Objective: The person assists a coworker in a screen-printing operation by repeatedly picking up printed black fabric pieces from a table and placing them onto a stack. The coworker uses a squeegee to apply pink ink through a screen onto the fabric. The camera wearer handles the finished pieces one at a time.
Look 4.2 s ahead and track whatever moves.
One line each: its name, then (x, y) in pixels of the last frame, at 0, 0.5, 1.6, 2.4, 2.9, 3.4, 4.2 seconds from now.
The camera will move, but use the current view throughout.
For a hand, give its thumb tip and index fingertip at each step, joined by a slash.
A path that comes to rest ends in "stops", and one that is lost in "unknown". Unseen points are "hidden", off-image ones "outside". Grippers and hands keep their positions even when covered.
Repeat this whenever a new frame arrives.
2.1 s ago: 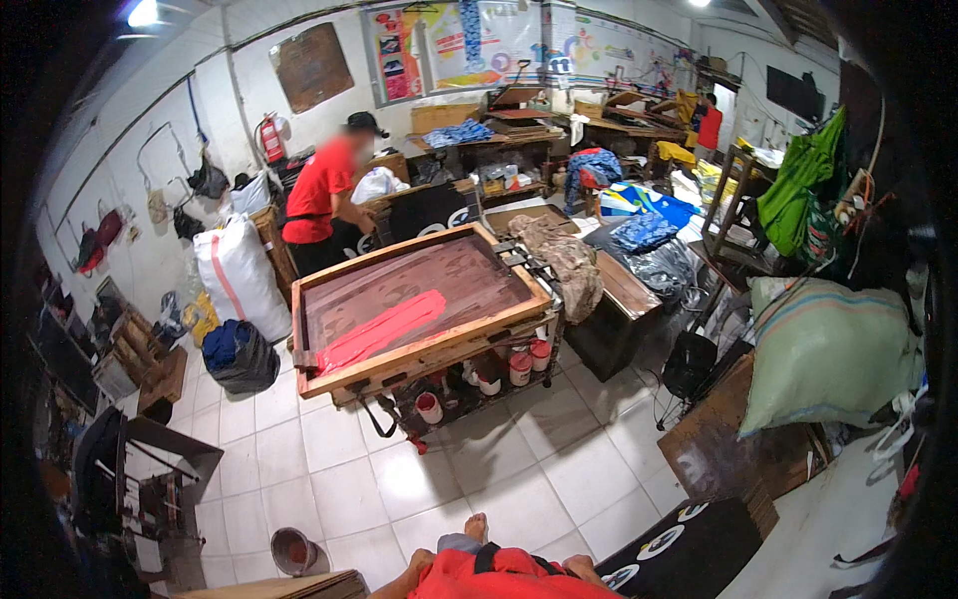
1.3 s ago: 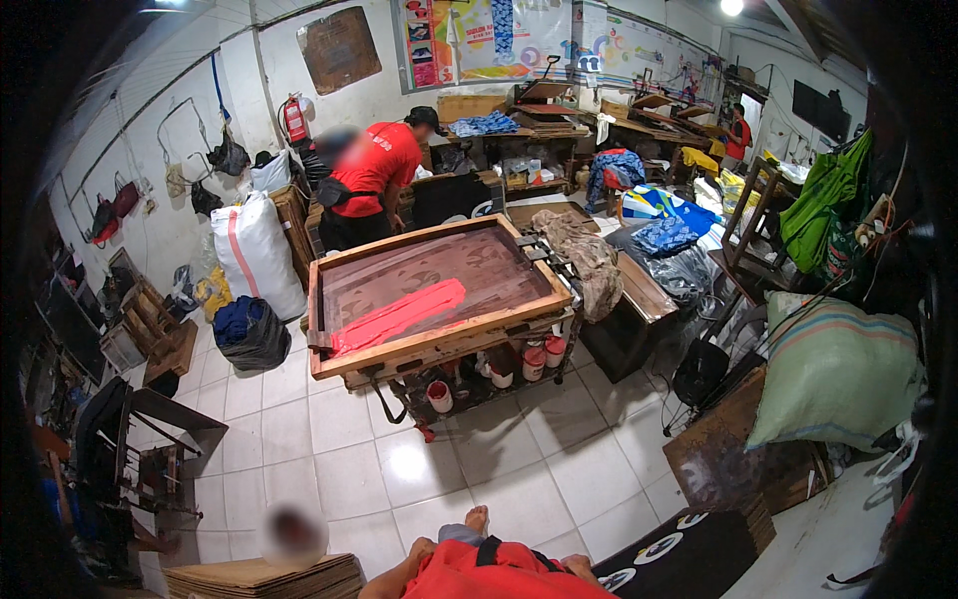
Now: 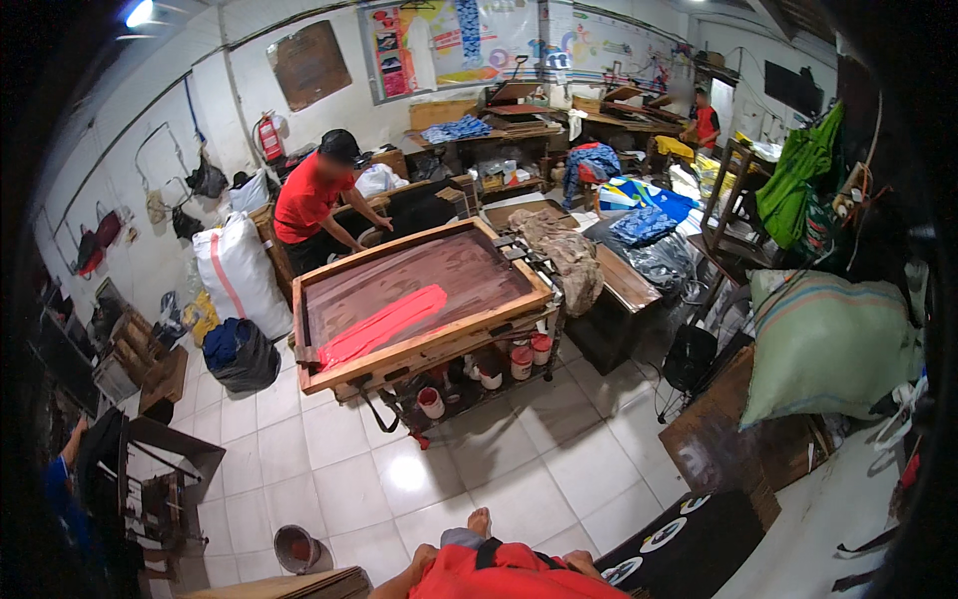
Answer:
left hand: (445, 558)/(436, 558) (441, 557)/(436, 562) (425, 517)/(423, 517) (448, 543)/(451, 538) (457, 538)/(453, 535) (447, 533)/(446, 533) (441, 531)/(440, 533)
right hand: (563, 567)/(564, 566) (562, 562)/(563, 563) (521, 559)/(521, 558) outside outside/(541, 598) outside outside

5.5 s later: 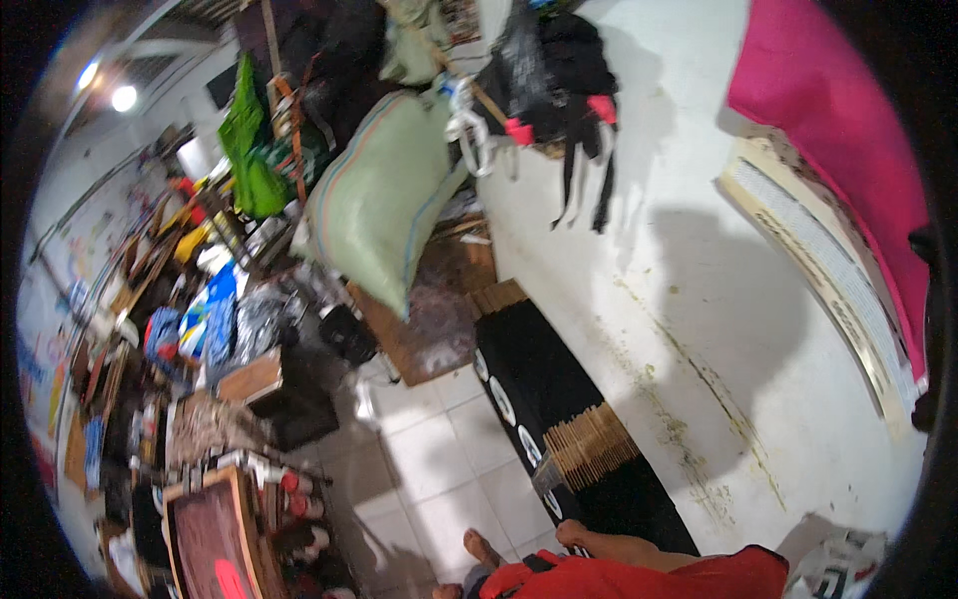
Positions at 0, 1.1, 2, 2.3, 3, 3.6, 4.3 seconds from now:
right hand: (562, 541)/(563, 542) (501, 452)/(501, 450) (480, 409)/(482, 408) (475, 414)/(477, 413) (487, 458)/(489, 457) (498, 475)/(500, 475) (504, 507)/(505, 507)

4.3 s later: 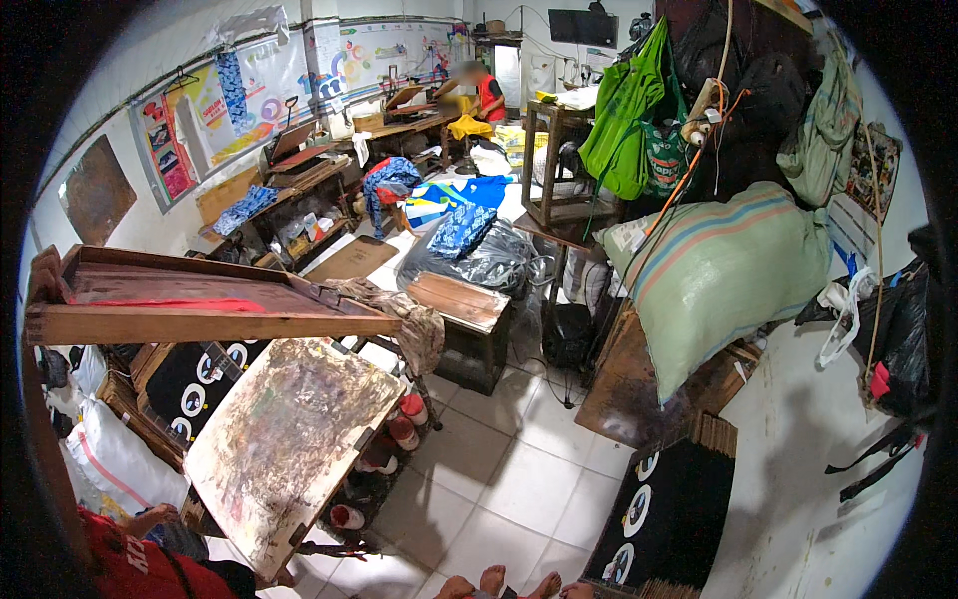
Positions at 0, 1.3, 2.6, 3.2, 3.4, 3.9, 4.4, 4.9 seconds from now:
left hand: (471, 584)/(467, 584) outside outside stops
right hand: (561, 594)/(560, 594) outside outside outside outside outside stops

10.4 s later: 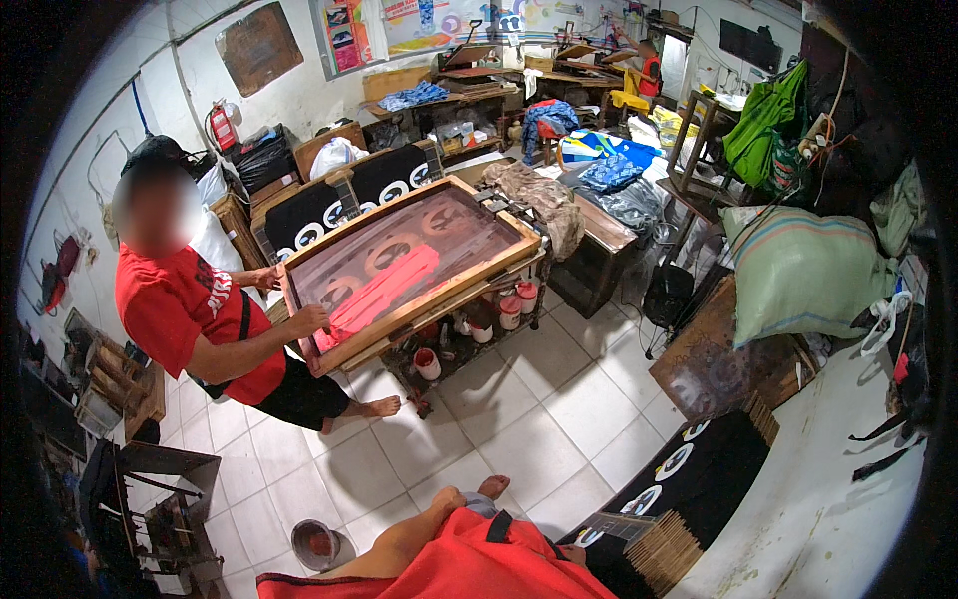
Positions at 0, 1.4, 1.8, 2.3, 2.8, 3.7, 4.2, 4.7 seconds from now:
left hand: (461, 500)/(458, 500) (460, 501)/(456, 502) (460, 502)/(456, 502) (454, 501)/(450, 502) (433, 484)/(431, 482) (458, 447)/(455, 451) (467, 481)/(462, 481) (468, 478)/(460, 475)
right hand: (556, 549)/(559, 549) (553, 548)/(557, 547) (552, 547)/(555, 547) (549, 545)/(553, 545) (541, 546)/(540, 544) (538, 547)/(535, 546) (560, 535)/(558, 532) (555, 536)/(556, 535)

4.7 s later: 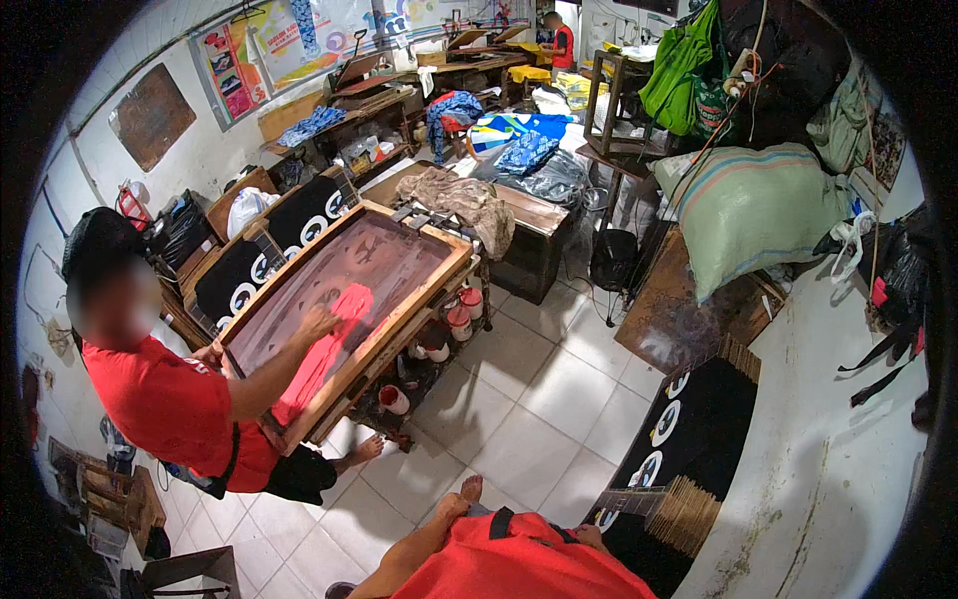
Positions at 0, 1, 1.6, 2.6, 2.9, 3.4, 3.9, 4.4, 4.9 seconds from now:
board with black cat-print fabric: hidden hidden (342, 330) (440, 381) (535, 394) (599, 361) (659, 362) (591, 410) (541, 479)
left hand: (470, 506)/(462, 506) (459, 501)/(458, 503) (304, 438)/(308, 442) (300, 421)/(290, 414) (411, 312)/(399, 298) (539, 107)/(515, 115) (669, 264)/(635, 229) (608, 395)/(604, 368) (526, 452)/(518, 451)
right hand: (573, 534)/(573, 531) (570, 529)/(572, 529) (435, 428)/(433, 427) (522, 483)/(524, 470) (589, 543)/(592, 527) (583, 550)/(604, 516) (660, 540)/(677, 507) (615, 465)/(625, 460) (561, 542)/(568, 536)

